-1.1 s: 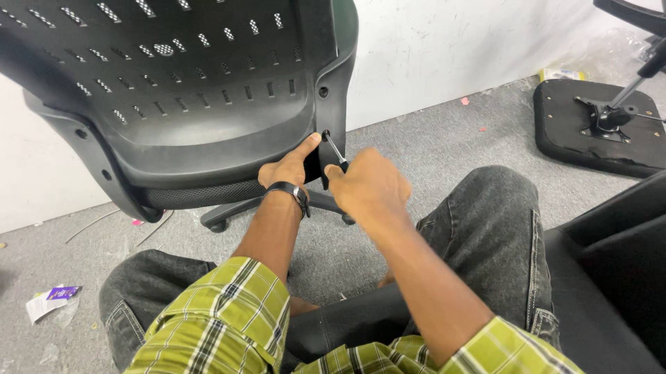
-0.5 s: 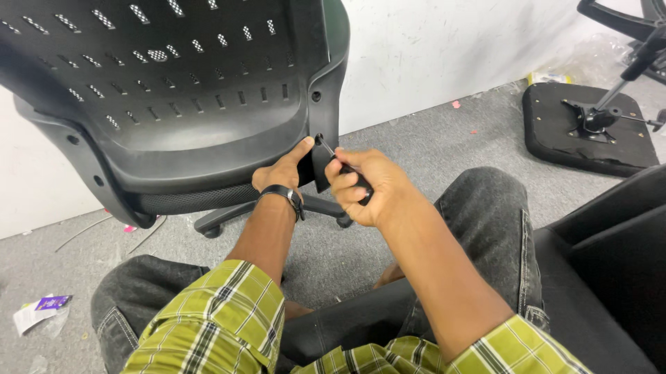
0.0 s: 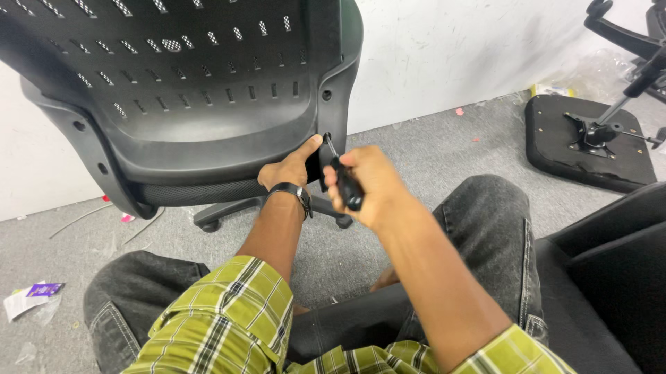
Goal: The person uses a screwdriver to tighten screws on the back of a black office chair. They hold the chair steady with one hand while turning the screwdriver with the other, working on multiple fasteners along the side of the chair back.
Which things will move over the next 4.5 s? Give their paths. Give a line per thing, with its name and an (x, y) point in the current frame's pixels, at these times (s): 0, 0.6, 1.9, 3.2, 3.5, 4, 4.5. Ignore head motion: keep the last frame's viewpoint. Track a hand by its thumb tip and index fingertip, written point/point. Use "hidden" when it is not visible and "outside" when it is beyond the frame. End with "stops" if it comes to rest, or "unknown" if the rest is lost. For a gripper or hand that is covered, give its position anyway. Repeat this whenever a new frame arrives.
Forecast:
black-handled screwdriver: (341, 173) (348, 177) (351, 176) (336, 186) (339, 170) (343, 180) (339, 173)
left hand: (315, 136)/(283, 163) (265, 124)/(274, 145) (224, 142)/(256, 134) (245, 128)/(260, 134) stops
right hand: (340, 151)/(331, 161) (354, 164)/(344, 177) (354, 159)/(348, 178) (336, 166)/(326, 187) (333, 175)/(345, 198) (347, 164)/(328, 175) (335, 176)/(342, 203)

